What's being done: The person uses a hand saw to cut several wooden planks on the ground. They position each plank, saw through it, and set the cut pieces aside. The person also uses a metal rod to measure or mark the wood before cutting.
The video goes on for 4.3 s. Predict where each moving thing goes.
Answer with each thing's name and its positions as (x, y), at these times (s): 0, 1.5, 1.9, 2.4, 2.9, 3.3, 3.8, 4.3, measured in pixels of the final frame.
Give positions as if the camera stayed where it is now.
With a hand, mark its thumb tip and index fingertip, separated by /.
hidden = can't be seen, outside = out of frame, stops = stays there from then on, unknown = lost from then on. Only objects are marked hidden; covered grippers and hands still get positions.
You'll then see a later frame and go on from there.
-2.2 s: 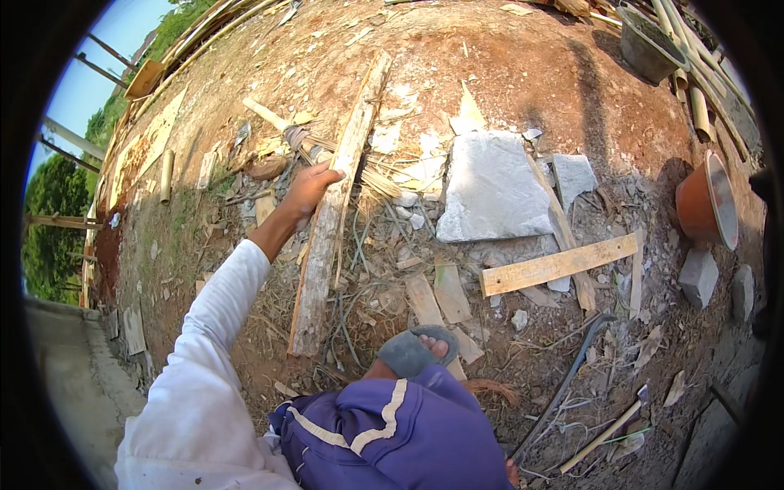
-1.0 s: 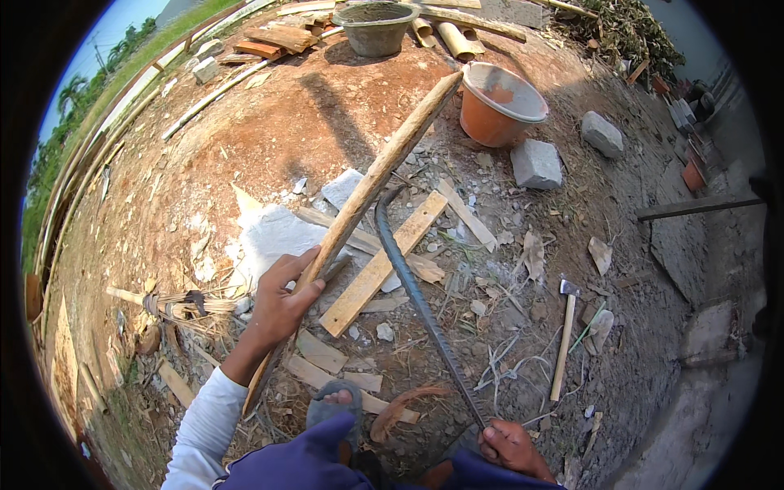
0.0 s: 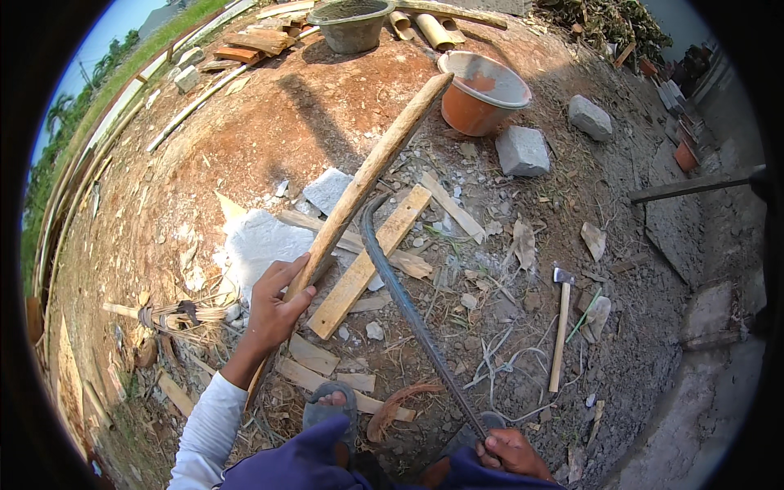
long weathered wooden plank: (331, 233) (393, 237) (410, 244) (396, 250) (391, 269) (418, 309) (393, 299) (388, 279)
hooked metal rebar crowbar: (414, 321) (466, 288) (466, 296) (442, 292) (448, 305) (439, 316) (458, 316) (449, 318)
left hand: (311, 291)/(308, 256) (374, 247)/(386, 247) (411, 278)/(402, 289) (404, 292)/(399, 308) (392, 315)/(384, 320) (419, 303)/(425, 315) (390, 314)/(398, 322) (376, 314)/(389, 319)
right hand: (487, 438)/(479, 456) (491, 395)/(473, 414) (487, 392)/(472, 413) (476, 410)/(470, 428) (488, 411)/(481, 434) (476, 397)/(465, 423) (483, 408)/(474, 430) (496, 412)/(492, 436)

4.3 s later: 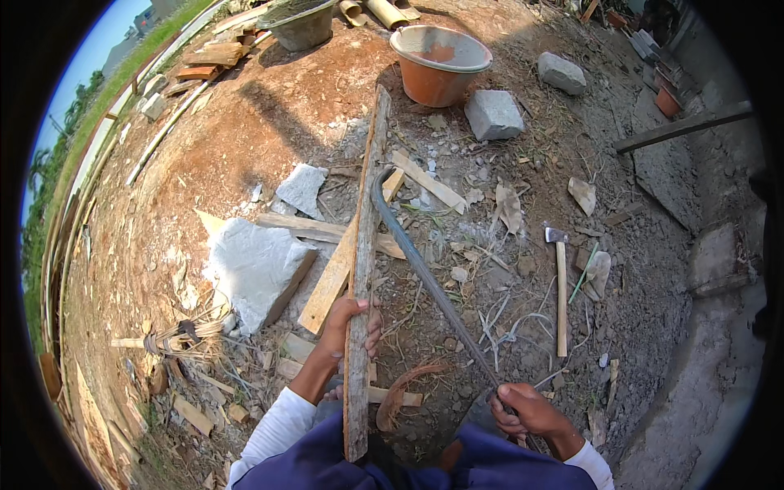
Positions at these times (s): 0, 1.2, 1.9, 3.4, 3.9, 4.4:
long weathered wooden plank: (363, 263) (374, 265) (328, 254) (218, 39) (225, 42) (225, 42)
hooked metal rebar crowbar: (437, 294) (436, 288) (450, 274) (453, 282) (450, 279) (446, 281)
short light wooden plank: (342, 257) (342, 257) (342, 257) (342, 257) (360, 226) (343, 214)
left hand: (362, 301)/(377, 305) (376, 293)/(383, 301) (356, 285)/(352, 288) (186, 51)/(187, 75) (347, 282)/(335, 259) (330, 289)/(309, 258)
right hand: (500, 386)/(500, 412) (484, 380)/(479, 405) (477, 359)/(485, 373) (482, 376)/(482, 357) (473, 369)/(486, 361) (470, 366)/(481, 359)

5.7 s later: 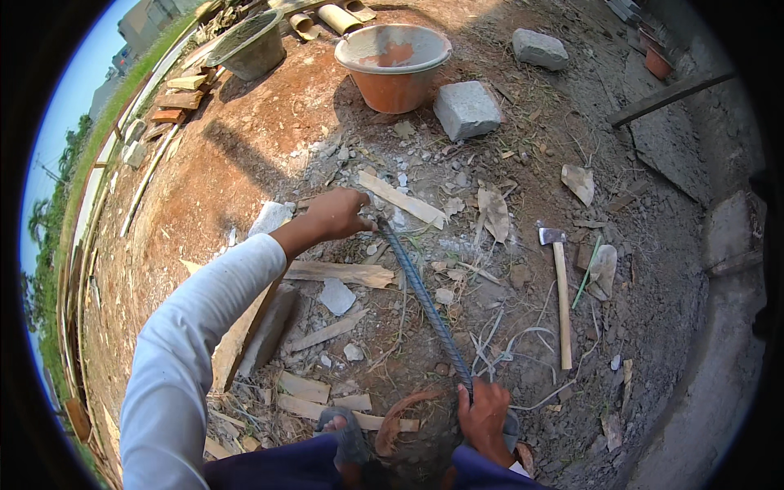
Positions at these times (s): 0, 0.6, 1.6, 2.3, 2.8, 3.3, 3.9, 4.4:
hooked metal rebar crowbar: (426, 304) (507, 348) hidden hidden hidden hidden hidden hidden
left hand: (368, 230)/(361, 209) (363, 218)/(366, 214) (470, 322)/(467, 318) (455, 323)/(453, 321) (431, 364)/(440, 366) (383, 364)/(389, 351) (360, 339)/(362, 328) (363, 338)/(364, 327)

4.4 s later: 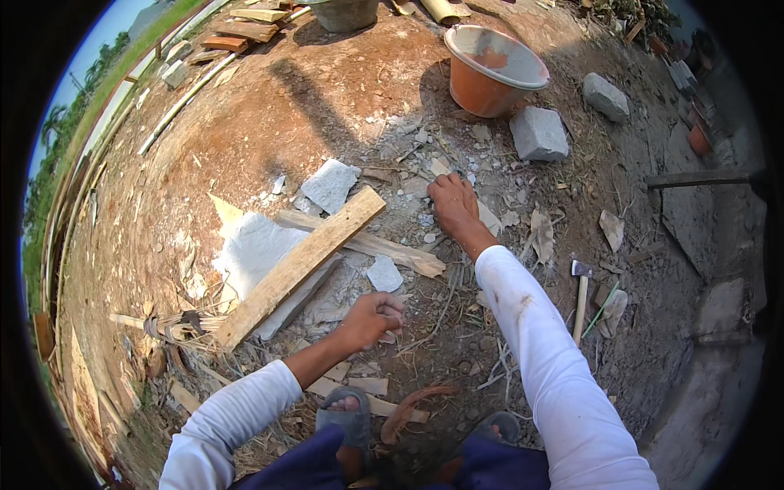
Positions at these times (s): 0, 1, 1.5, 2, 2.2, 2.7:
wooden-handled hatchet: (581, 310) (581, 310) (581, 310) (581, 310) (581, 310) (615, 326)
left hand: (399, 322)/(401, 312) (437, 349)/(425, 341) (419, 365)/(411, 359) (422, 364)/(413, 359) (430, 370)/(421, 365) (415, 335)/(409, 326)
right hand: (437, 196)/(434, 193) (512, 170)/(514, 168) (554, 252)/(561, 251) (563, 342)/(576, 343) (561, 344)/(572, 339) (578, 325)/(592, 328)

